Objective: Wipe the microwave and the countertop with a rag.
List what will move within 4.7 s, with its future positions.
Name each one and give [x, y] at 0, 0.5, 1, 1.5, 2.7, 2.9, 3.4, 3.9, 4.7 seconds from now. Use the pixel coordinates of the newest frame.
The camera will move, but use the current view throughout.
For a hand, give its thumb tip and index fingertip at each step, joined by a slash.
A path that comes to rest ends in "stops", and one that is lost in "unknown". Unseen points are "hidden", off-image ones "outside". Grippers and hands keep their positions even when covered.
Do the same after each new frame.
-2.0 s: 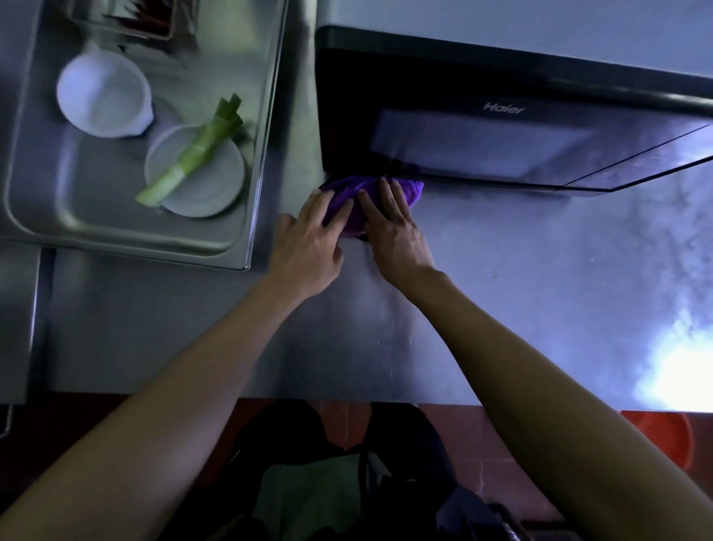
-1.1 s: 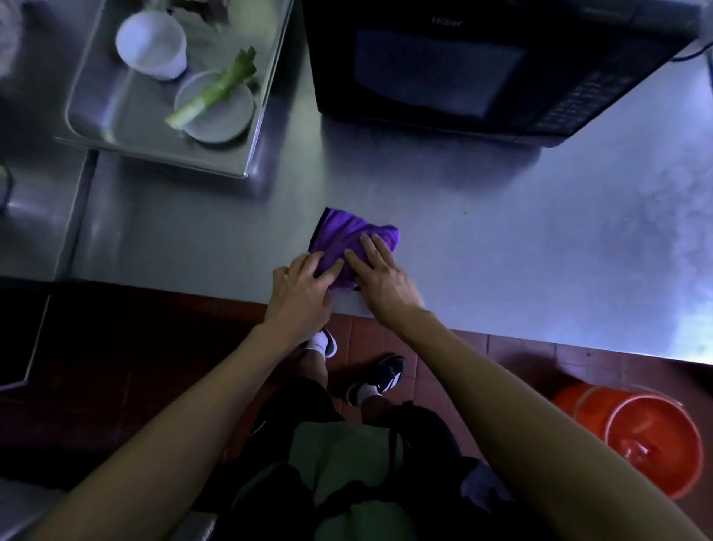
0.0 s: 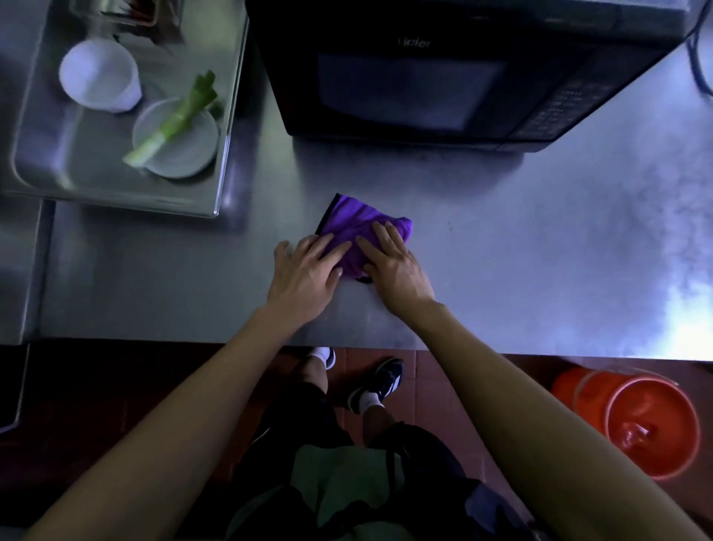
purple rag: [360, 230] [377, 163] [445, 184] [410, 272] [520, 457] [604, 480] outside outside outside
left hand: [337, 270]/[342, 245] [347, 192]/[358, 164] [421, 216]/[428, 193] [387, 315]/[392, 282] [490, 460]/[512, 435] [569, 475]/[599, 457] outside outside outside
right hand: [368, 267]/[362, 235] [379, 194]/[382, 159] [448, 218]/[447, 188] [413, 311]/[406, 278] [522, 484]/[536, 450] [599, 508]/[620, 476] outside outside outside

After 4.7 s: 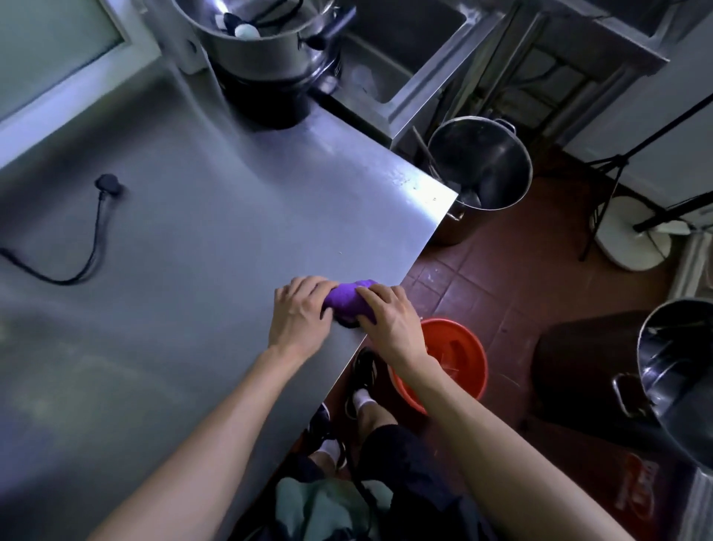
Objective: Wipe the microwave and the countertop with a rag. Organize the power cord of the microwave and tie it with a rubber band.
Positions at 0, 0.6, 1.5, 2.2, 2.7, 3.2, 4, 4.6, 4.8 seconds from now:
purple rag: [349, 301] [350, 266] [411, 199] [405, 196] stops
black microwave power cord: [67, 280] [67, 280] [67, 280] [67, 280] [67, 280] [67, 280] [67, 280] outside outside
left hand: [324, 312]/[332, 288] [337, 266]/[353, 253] [409, 203]/[414, 180] [272, 314]/[267, 290] [84, 503]/[79, 466] [35, 506]/[28, 473] outside outside outside
right hand: [364, 320]/[362, 292] [375, 281]/[371, 258] [440, 209]/[432, 187] [310, 296]/[305, 283] [156, 450]/[153, 424] [108, 430]/[102, 406] [49, 295]/[35, 277] [38, 285]/[22, 268] outside

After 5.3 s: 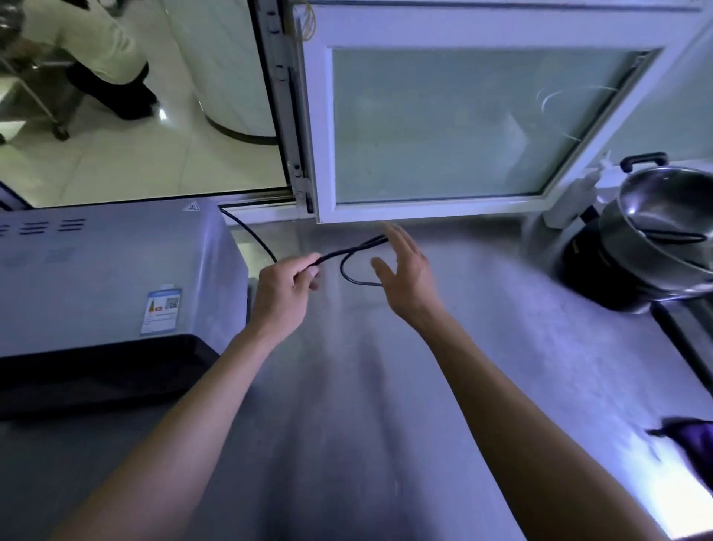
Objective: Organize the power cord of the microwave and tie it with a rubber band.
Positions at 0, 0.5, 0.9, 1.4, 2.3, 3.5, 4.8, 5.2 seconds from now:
black microwave power cord: [351, 250] [321, 229] [317, 207] [340, 202] [332, 183] [321, 248] [297, 229] [299, 228]
left hand: [308, 269]/[318, 255] [241, 261]/[261, 259] [258, 266]/[257, 231] [295, 260]/[301, 268] [274, 212]/[277, 227] [297, 245]/[309, 252] [309, 250]/[288, 218] [284, 234]/[291, 243]
right hand: [378, 260]/[383, 224] [313, 234]/[311, 234] [307, 195]/[299, 198] [373, 182]/[367, 180] [386, 208]/[402, 174] [330, 242]/[325, 242] [311, 183]/[298, 198] [312, 177]/[297, 192]

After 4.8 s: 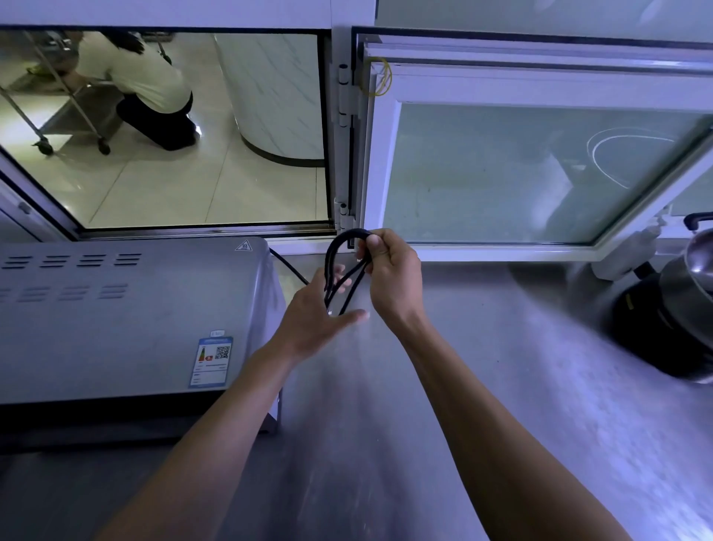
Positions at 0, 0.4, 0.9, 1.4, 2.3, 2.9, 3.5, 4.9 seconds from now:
black microwave power cord: [340, 268] [340, 264] [340, 250] [336, 211] [315, 149] [316, 171] [325, 255] [331, 276]
yellow rubber band: [383, 77] [383, 77] [383, 77] [383, 77] [375, 69] [369, 88] [399, 255] [394, 277]
left hand: [366, 305]/[345, 269] [338, 284]/[344, 293] [331, 271]/[339, 285] [328, 234]/[335, 251] [315, 163]/[322, 180] [313, 183]/[321, 201] [322, 270]/[326, 286] [329, 286]/[331, 303]
right hand: [376, 238]/[361, 254] [374, 231]/[358, 245] [376, 223]/[361, 215] [382, 182]/[374, 174] [383, 61]/[381, 69] [380, 84]/[375, 95] [404, 251]/[401, 259] [400, 277]/[394, 271]

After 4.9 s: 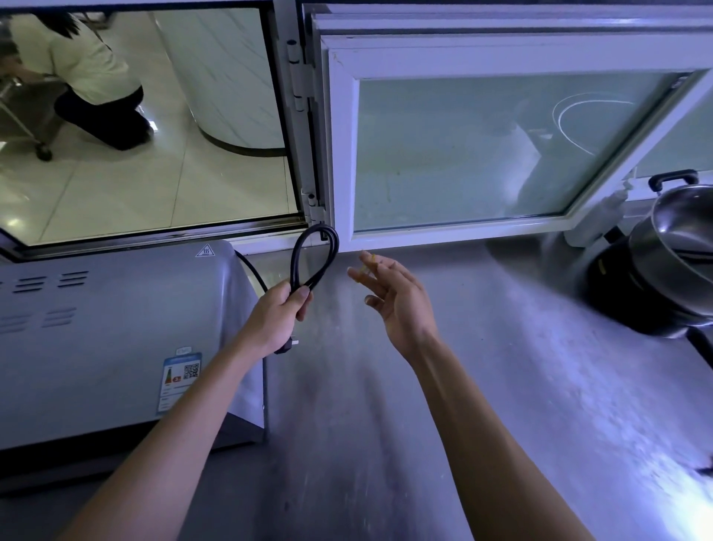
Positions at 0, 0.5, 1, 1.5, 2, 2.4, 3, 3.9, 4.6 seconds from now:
black microwave power cord: [304, 274] [310, 279] [318, 283] [324, 280] [321, 280] [317, 272] [314, 271] [311, 265] [304, 263]
yellow rubber band: [370, 269] [362, 256] [347, 256] [332, 259] [324, 271] [315, 273] [315, 275] [313, 277] [310, 293]
left hand: [302, 285]/[307, 302] [303, 291]/[306, 309] [309, 295]/[307, 311] [314, 291]/[318, 301] [314, 293]/[316, 304] [314, 284]/[325, 291] [311, 280]/[315, 295] [303, 278]/[303, 293] [302, 277]/[305, 295]
right hand: [375, 269]/[369, 264] [355, 270]/[361, 235] [337, 271]/[344, 230] [329, 273]/[335, 239] [321, 277]/[329, 262] [310, 275]/[327, 265] [309, 287]/[320, 282] [322, 307]/[328, 299] [318, 324]/[325, 316]

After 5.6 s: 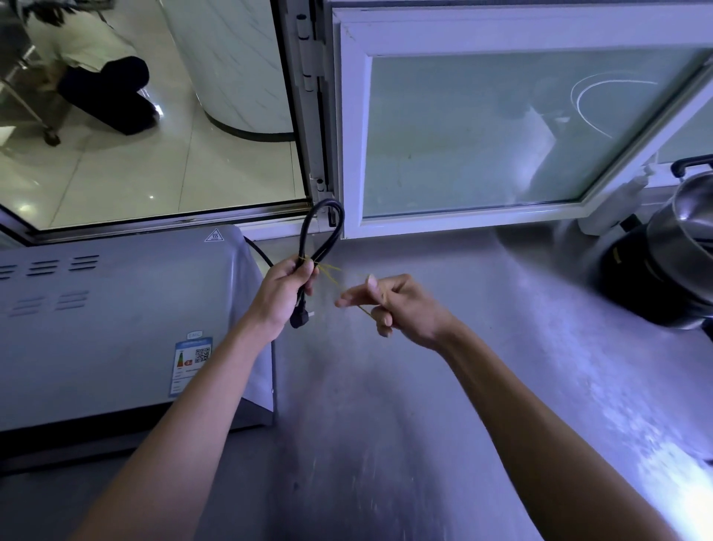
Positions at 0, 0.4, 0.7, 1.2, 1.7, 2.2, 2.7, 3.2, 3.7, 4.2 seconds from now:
black microwave power cord: [312, 250] [313, 249] [323, 253] [340, 281] [353, 298] [350, 293] [351, 292] [354, 287] [342, 285] [332, 289]
yellow rubber band: [338, 283] [334, 267] [342, 269] [362, 291] [371, 298] [355, 293] [351, 292] [352, 287] [341, 285] hidden
left hand: [310, 263]/[312, 279] [313, 261]/[315, 278] [317, 267]/[319, 279] [328, 287]/[331, 296] [342, 296]/[339, 300] [342, 296]/[337, 300] [341, 298]/[340, 298] [342, 293]/[345, 289] [333, 292]/[334, 286] [320, 300]/[322, 288]
right hand: [362, 275]/[345, 302] [382, 256]/[354, 252] [388, 247]/[357, 249] [387, 248]/[362, 262] [366, 289]/[370, 283] [361, 278]/[362, 287] [364, 285]/[362, 282] [365, 298]/[365, 278] [356, 297]/[352, 279] [353, 297]/[353, 278]

